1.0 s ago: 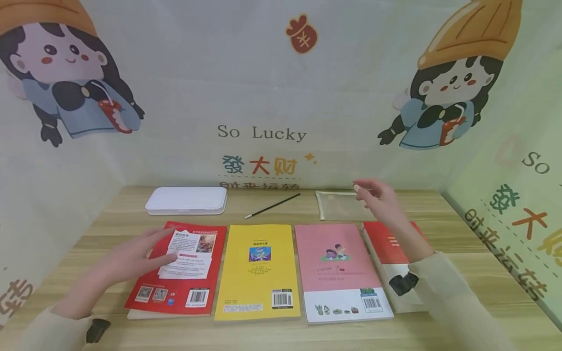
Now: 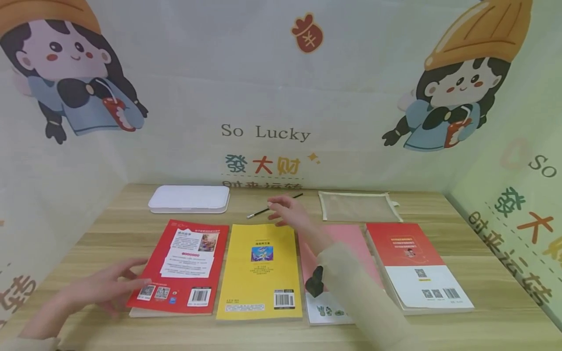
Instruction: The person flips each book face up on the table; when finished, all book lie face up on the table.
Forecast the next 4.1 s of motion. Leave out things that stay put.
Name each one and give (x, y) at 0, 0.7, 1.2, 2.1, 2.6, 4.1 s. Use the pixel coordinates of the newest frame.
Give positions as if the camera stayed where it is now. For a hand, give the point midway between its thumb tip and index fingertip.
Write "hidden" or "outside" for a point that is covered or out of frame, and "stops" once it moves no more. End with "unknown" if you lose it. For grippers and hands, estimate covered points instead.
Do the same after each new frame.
red illustrated storybook: (181, 268) (181, 268) (180, 269) (182, 266) (185, 263) (224, 232)
left hand: (151, 268) (150, 276) (149, 277) (150, 278) (148, 280) (175, 247)
right hand: (263, 200) (221, 216) (219, 215) (225, 207) (226, 210) (266, 192)

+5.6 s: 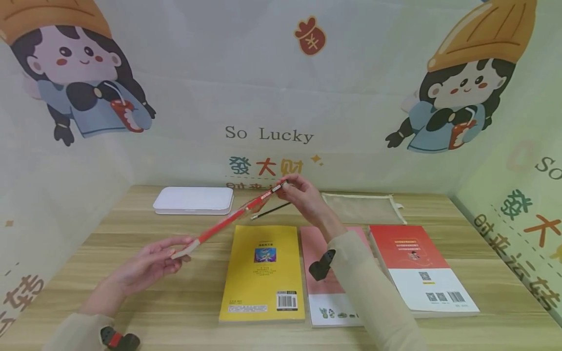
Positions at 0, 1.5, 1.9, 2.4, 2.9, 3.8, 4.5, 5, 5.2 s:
red illustrated storybook: (230, 219) (231, 209) (227, 200) (214, 190) (217, 190) (219, 231) (220, 237) (212, 241) (205, 244)
left hand: (183, 242) (186, 232) (181, 227) (175, 225) (181, 227) (165, 222) (167, 241) (164, 251) (160, 255)
right hand: (277, 184) (281, 182) (274, 191) (267, 204) (270, 203) (270, 212) (263, 210) (252, 203) (245, 204)

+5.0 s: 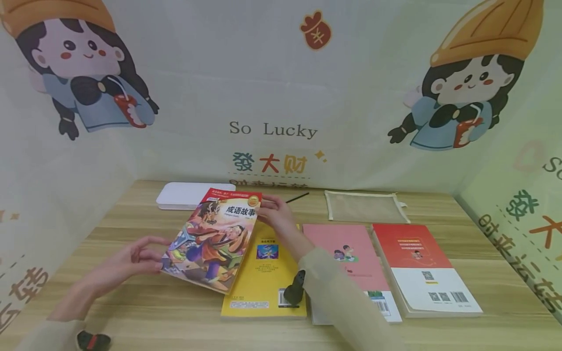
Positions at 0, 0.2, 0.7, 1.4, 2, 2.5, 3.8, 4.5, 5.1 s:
red illustrated storybook: (214, 238) (207, 241) (188, 252) (168, 261) stops
left hand: (167, 248) (163, 252) (147, 264) (127, 274) (124, 272) (135, 251) (225, 266) (228, 276) (224, 276)
right hand: (254, 200) (247, 201) (227, 210) (206, 220) (206, 220) (220, 206) (283, 216) (293, 217) (288, 216)

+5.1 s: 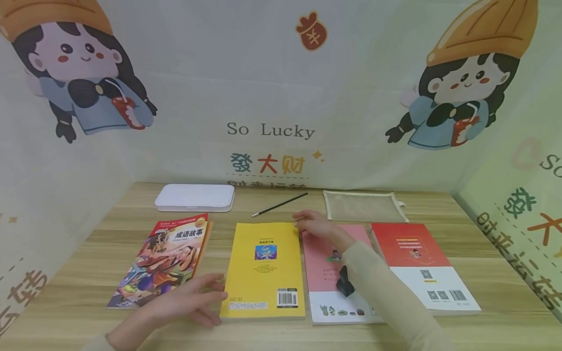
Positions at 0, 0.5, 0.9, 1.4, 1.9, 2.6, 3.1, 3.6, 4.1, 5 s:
yellow book: (264, 268) (262, 265) (262, 261) (264, 252) (266, 247) (268, 237) (268, 232) (272, 234) (273, 235) (280, 226)
left hand: (222, 277) (221, 277) (224, 277) (227, 278) (227, 265) (224, 255) (224, 256) (229, 262) (232, 263) (232, 257)
right hand: (287, 217) (286, 211) (288, 207) (293, 202) (298, 199) (301, 190) (303, 181) (303, 179) (305, 180) (314, 176)

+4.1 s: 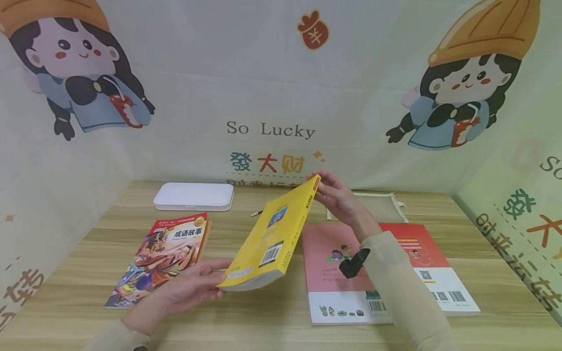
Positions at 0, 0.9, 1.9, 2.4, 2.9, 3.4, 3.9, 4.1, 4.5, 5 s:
yellow book: (273, 235) (280, 226) (268, 217) (264, 214) (264, 220) (261, 222) (258, 220) (258, 221) (260, 222) (260, 228)
left hand: (231, 263) (232, 257) (227, 252) (219, 245) (218, 243) (215, 243) (212, 238) (211, 238) (213, 240) (204, 224)
right hand: (305, 180) (314, 176) (311, 179) (309, 181) (307, 183) (299, 195) (295, 211) stops

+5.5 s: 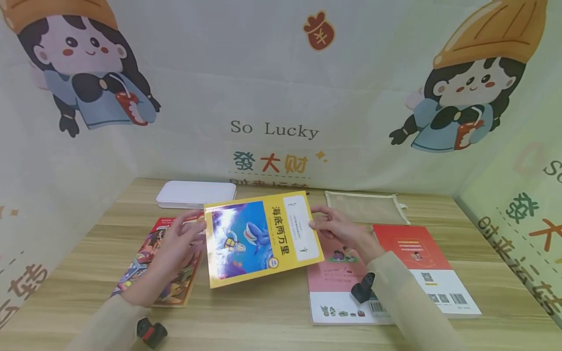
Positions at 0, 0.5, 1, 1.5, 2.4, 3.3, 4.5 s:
yellow book: (263, 238) (264, 248) (264, 256) (259, 260) (251, 266) stops
left hand: (203, 212) (204, 224) (202, 250) (199, 268) (197, 279) (197, 282) (207, 284)
right hand: (300, 215) (298, 216) (293, 211) (279, 211) (266, 216) (281, 214) (280, 222)

